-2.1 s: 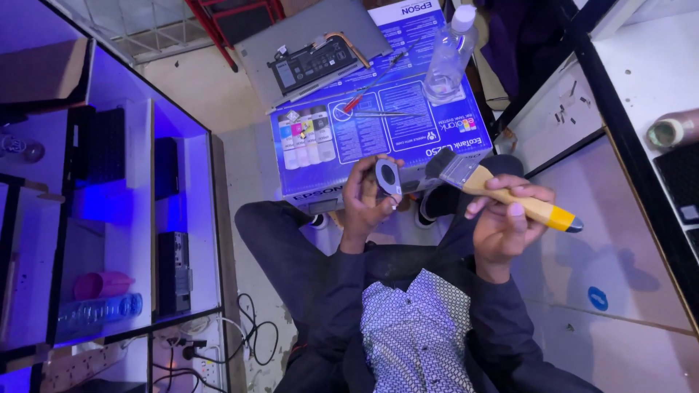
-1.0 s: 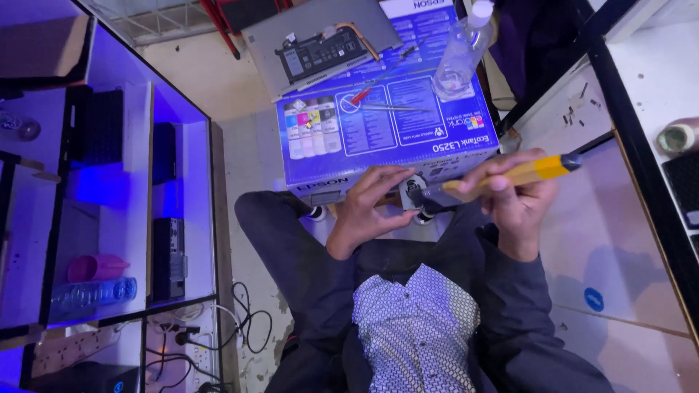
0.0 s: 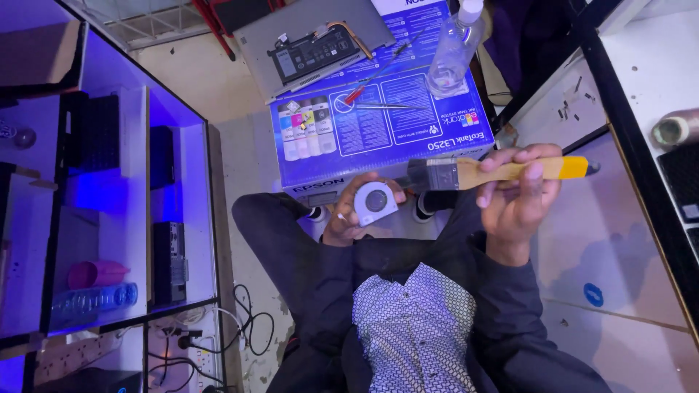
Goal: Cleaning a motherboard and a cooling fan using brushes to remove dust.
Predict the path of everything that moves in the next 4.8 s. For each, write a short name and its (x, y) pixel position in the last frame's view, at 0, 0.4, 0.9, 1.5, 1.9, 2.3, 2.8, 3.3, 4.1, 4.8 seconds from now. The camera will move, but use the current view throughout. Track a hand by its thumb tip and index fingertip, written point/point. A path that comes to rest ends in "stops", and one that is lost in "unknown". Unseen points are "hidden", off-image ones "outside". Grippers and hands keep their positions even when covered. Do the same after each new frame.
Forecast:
small silver cooling fan: (375, 202) (354, 183) (351, 168) (357, 163) (358, 164) (361, 169) (363, 166) (388, 185) (381, 176) (374, 175)
paintbrush with wooden yellow-tipped handle: (497, 171) (460, 182) (434, 198) (430, 206) (438, 207) (450, 200) (436, 209) (447, 194) (447, 222) (429, 214)
left hand: (361, 225)/(378, 170) (330, 194)/(354, 152) (333, 185)/(344, 144) (346, 181)/(342, 146) (356, 189)/(342, 152) (374, 190)/(339, 163) (373, 182)/(347, 149) (383, 192)/(377, 149) (365, 189)/(382, 154) (352, 184)/(367, 164)
right hand: (543, 165)/(526, 160) (511, 187)/(485, 181) (462, 208)/(454, 205) (453, 224)/(436, 222) (463, 215)/(448, 218) (472, 212)/(455, 210) (460, 227)/(442, 224) (474, 203)/(454, 207) (468, 221)/(453, 221) (441, 232)/(426, 229)

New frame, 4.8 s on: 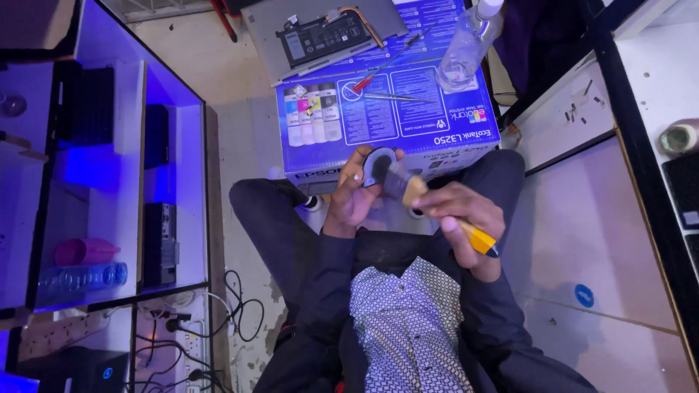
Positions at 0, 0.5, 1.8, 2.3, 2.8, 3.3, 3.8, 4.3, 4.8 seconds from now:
small silver cooling fan: (379, 167) (376, 169) (371, 165) (367, 164) (366, 163) (366, 161) (365, 165) (361, 166) (387, 163)
paintbrush with wooden yellow-tipped handle: (437, 207) (438, 200) (429, 193) (433, 198) (426, 219) (437, 193) (424, 211) (428, 207) (496, 193)
left hand: (357, 175)/(372, 155) (354, 176)/(367, 161) (350, 172)/(365, 157) (347, 172)/(368, 148) (347, 170)/(367, 148) (346, 171)/(363, 149) (345, 171)/(363, 150) (343, 172)/(352, 160) (398, 183)/(366, 167)
right hand: (449, 226)/(432, 222) (446, 232)/(433, 220) (439, 224)/(423, 213) (445, 231)/(429, 208) (451, 228)/(427, 218) (470, 224)/(445, 207) (458, 220)/(432, 218) (469, 228)/(434, 205) (553, 204)/(521, 193)

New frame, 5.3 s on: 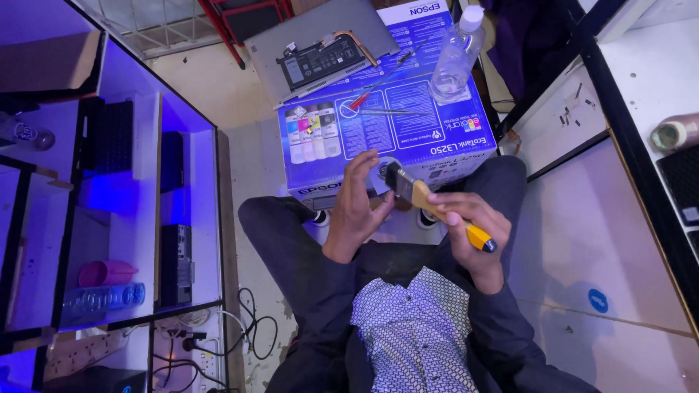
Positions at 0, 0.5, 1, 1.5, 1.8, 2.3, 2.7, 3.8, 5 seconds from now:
small silver cooling fan: (386, 175) (397, 175) (405, 178) (402, 179) (398, 180) (394, 179) (396, 180) (367, 172) (369, 196)
paintbrush with wooden yellow-tipped handle: (439, 206) (436, 208) (434, 208) (425, 216) (474, 188) (446, 202) (441, 203) (442, 184) (483, 171)
left hand: (391, 191)/(377, 162) (404, 191)/(379, 158) (408, 192)/(377, 155) (407, 194)/(376, 152) (403, 191)/(376, 151) (400, 192)/(382, 153) (401, 194)/(381, 152) (355, 188)/(355, 158) (352, 215)/(356, 180)
right hand: (450, 211)/(443, 209) (451, 208)/(439, 212) (450, 205)/(434, 207) (431, 209)/(425, 217) (488, 194)/(473, 197) (474, 194)/(458, 203) (455, 194)/(443, 205) (470, 180)/(461, 183) (519, 154)/(506, 165)

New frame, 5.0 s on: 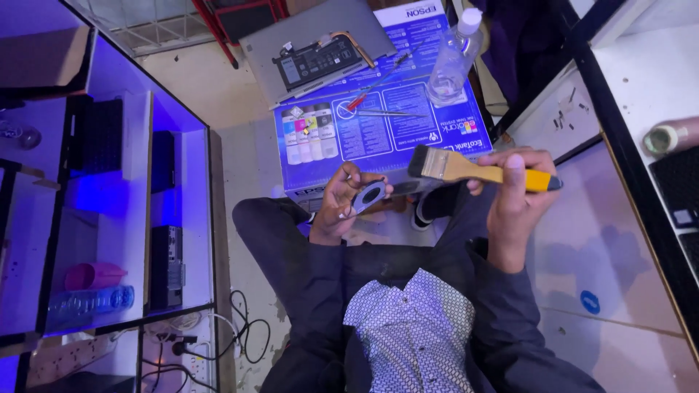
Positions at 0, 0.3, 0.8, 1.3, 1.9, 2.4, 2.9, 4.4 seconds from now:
small silver cooling fan: (369, 196) (366, 182) (367, 166) (369, 164) (376, 164) (378, 168) (373, 168) (345, 182)
paintbrush with wooden yellow-tipped handle: (484, 172) (450, 184) (433, 188) (455, 200) (448, 194) (442, 197) (437, 205) (453, 199)
left hand: (352, 215)/(356, 179) (350, 193)/(357, 170) (358, 183)/(358, 157) (374, 179)/(358, 142) (380, 183)/(367, 146) (367, 186)/(377, 149) (357, 184)/(374, 149) (331, 195)/(336, 156)
right hand: (521, 156)/(507, 167) (488, 177)/(471, 178) (464, 190)/(448, 185) (467, 186)/(458, 193) (483, 191)/(467, 190) (478, 193)/(463, 197) (466, 200)/(452, 205) (488, 196)/(472, 199)

